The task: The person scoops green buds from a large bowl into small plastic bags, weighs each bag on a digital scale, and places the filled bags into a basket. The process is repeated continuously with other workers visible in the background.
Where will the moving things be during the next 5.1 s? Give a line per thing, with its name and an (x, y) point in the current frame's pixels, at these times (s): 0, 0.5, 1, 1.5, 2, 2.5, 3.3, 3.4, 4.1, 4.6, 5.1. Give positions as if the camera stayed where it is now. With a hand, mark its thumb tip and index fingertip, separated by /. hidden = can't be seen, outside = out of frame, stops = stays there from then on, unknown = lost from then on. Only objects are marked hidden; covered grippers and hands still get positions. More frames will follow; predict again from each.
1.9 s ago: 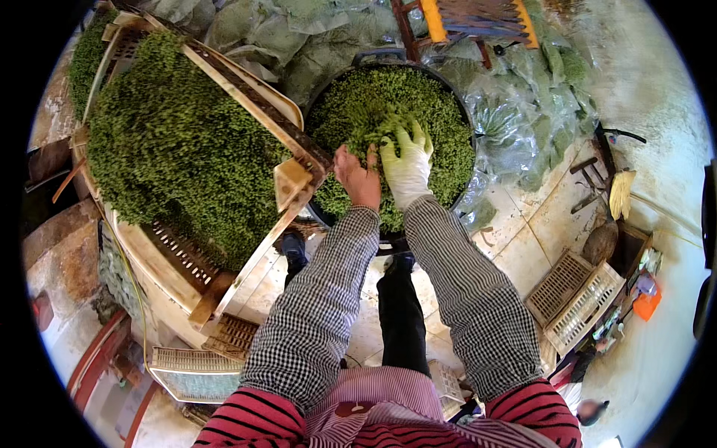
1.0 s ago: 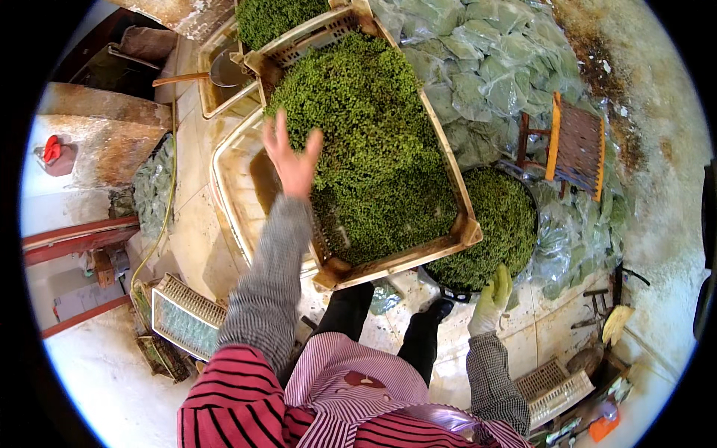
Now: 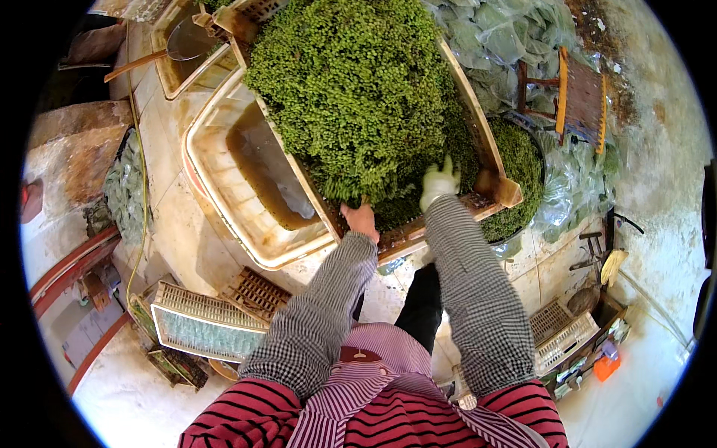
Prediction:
black basin of green buds: (506, 177) (506, 177) (506, 177) (506, 177) (506, 177) (495, 181) (487, 177) (487, 183) (520, 271) (553, 287) (556, 284)
large handful of green buds: (387, 185) (388, 187) (501, 241) (491, 177) hidden hidden hidden hidden hidden hidden hidden
left hand: (368, 195)/(348, 207) (360, 188)/(379, 188) (485, 242)/(482, 227) (470, 187)/(455, 174) (523, 185)/(518, 176) (497, 103)/(488, 89) (487, 90)/(479, 80) (481, 96)/(471, 91) (509, 209)/(503, 203) (568, 250)/(564, 244) (574, 245)/(570, 235)
right hand: (434, 164)/(450, 156) (413, 185)/(413, 188) (527, 256)/(515, 236) (505, 180)/(512, 167) (500, 252)/(508, 244) (467, 246)/(462, 247) (467, 239)/(463, 236) (471, 243)/(467, 240) (503, 311)/(503, 309) (527, 316)/(523, 314) (529, 322)/(522, 319)

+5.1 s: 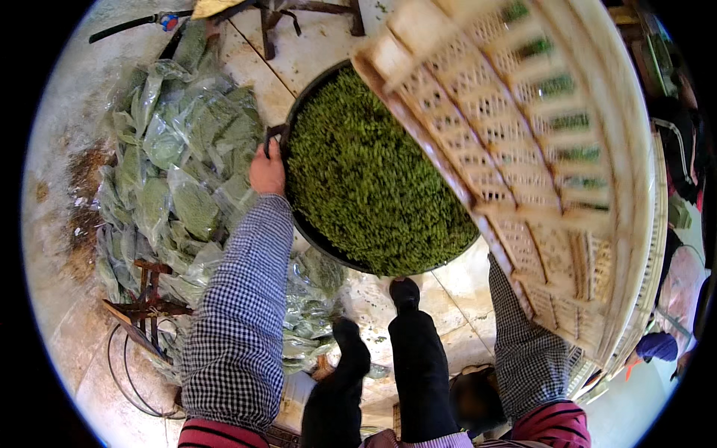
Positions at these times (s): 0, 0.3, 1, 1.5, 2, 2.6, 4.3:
black basin of green buds: (375, 174) (369, 164) (366, 95) (375, 109) (372, 75) (368, 41) outside
wooden stool with yellow cushion: (286, 17) (286, 17) (286, 17) outside (174, 48) (180, 39) outside
left hand: (270, 139)/(264, 147) (278, 154)/(269, 159) (315, 90)/(306, 85) outside/(206, 6) (140, 77)/(135, 83) (156, 70)/(146, 81) outside
right hand: (507, 200)/(503, 198) (502, 206)/(495, 205) (457, 233)/(445, 226) (409, 205)/(399, 196) unknown

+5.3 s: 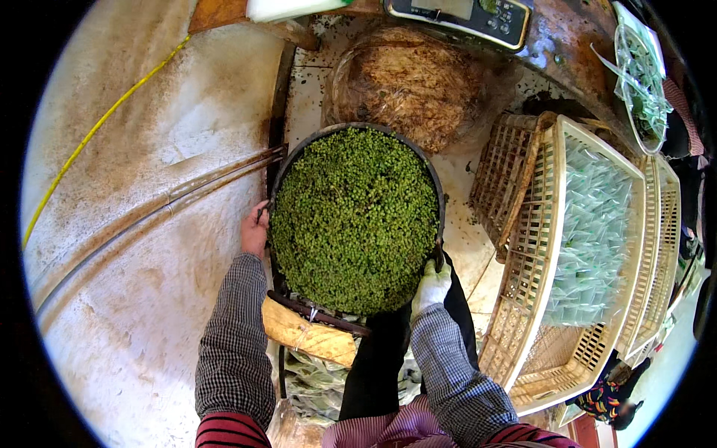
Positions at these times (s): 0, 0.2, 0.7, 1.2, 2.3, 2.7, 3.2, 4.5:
black basin of green buds: (355, 218) (361, 226) (396, 149) (402, 143) (396, 132) stops
wooden stool with yellow cushion: (314, 325) (314, 325) (314, 325) (314, 325) (314, 306) (351, 240) hidden hidden
small clear plastic bag: hidden outside outside outside outside outside outside (316, 88)
left hand: (264, 212)/(267, 203) (259, 221)/(261, 211) (268, 122)/(272, 115) (273, 82)/(278, 84) (186, 89)/(193, 71) outside outside (277, 51)/(274, 56)
right hand: (428, 262)/(434, 253) (443, 271)/(448, 261) (514, 169)/(520, 165) (531, 145)/(536, 139) (336, 308)/(343, 303) (343, 259)/(345, 259) (318, 264)/(309, 245) (487, 13)/(541, 25)

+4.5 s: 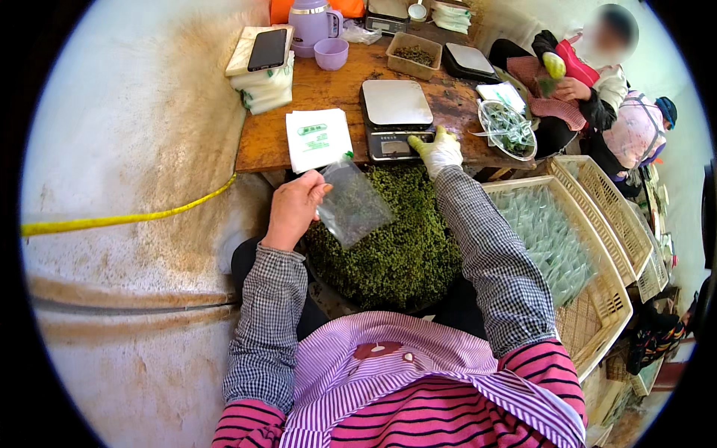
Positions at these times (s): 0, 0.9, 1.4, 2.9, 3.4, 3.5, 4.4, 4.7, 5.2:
small clear plastic bag: (351, 203) (327, 180) (324, 181) (340, 161) (340, 155) (336, 155) (342, 161) stops
left hand: (325, 185)/(320, 189) (291, 162)/(289, 163) (294, 164)/(291, 159) (314, 165)/(314, 159) (315, 163)/(312, 158) (310, 162)/(307, 158) (319, 163)/(315, 158) stops
right hand: (411, 141)/(440, 133) (421, 147)/(435, 137) (398, 215)/(401, 203) (443, 190)/(438, 192) (454, 49)/(445, 56) (453, 59)/(445, 63) (433, 224)/(439, 208) (353, 246)/(354, 218) (433, 206)/(437, 186)

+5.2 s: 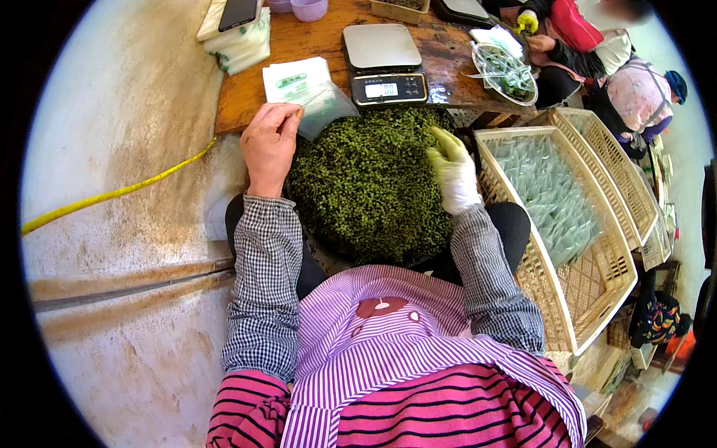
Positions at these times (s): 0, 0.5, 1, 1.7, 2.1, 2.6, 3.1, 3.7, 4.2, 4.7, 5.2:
small clear plastic bag: (326, 110) (333, 109) (380, 116) (383, 134) (389, 148) (386, 157) (382, 155) (365, 125) (365, 129) (371, 128) (390, 132)
left hand: (300, 113)/(295, 108) (303, 113)/(300, 108) (364, 135)/(367, 126) (367, 154)/(381, 151) (375, 165)/(389, 162) (383, 170)/(385, 168) (384, 170)/(384, 169) (350, 136)/(348, 132) (360, 146)/(363, 143) (362, 148)/(363, 145) (373, 152)/(368, 154)
right hand: (427, 152)/(431, 131) (395, 157)/(400, 135) (433, 92)/(426, 74) (394, 150)/(386, 99) (402, 147)/(401, 136) (394, 152)/(397, 145) (394, 153)/(390, 144) (370, 177)/(373, 149) (377, 133)/(379, 106) (394, 154)/(386, 119) (417, 161)/(398, 132)

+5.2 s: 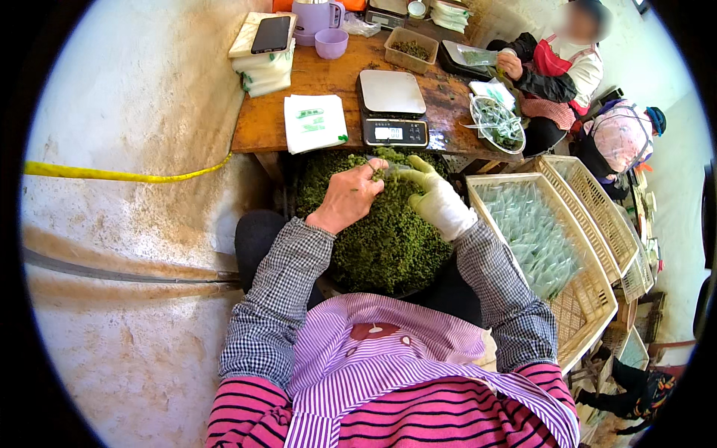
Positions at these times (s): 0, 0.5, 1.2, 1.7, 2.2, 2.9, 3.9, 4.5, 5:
small clear plastic bag: (392, 172) (394, 174) (410, 117) (389, 100) stops
left hand: (376, 189)/(372, 190) (380, 193)/(372, 192) (396, 213)/(403, 184) (388, 217)/(383, 212) (378, 143)/(373, 149) (388, 126)/(384, 135) (372, 128)/(374, 131) (384, 123)/(389, 139) (382, 150)/(380, 163)
right hand: (415, 200)/(400, 173) (419, 184)/(404, 171) (427, 108)/(429, 99) (416, 160)/(425, 148) (412, 184)/(414, 180) (395, 111)/(400, 103) (420, 166)/(419, 165) (391, 116)/(394, 110) (411, 172)/(416, 160)

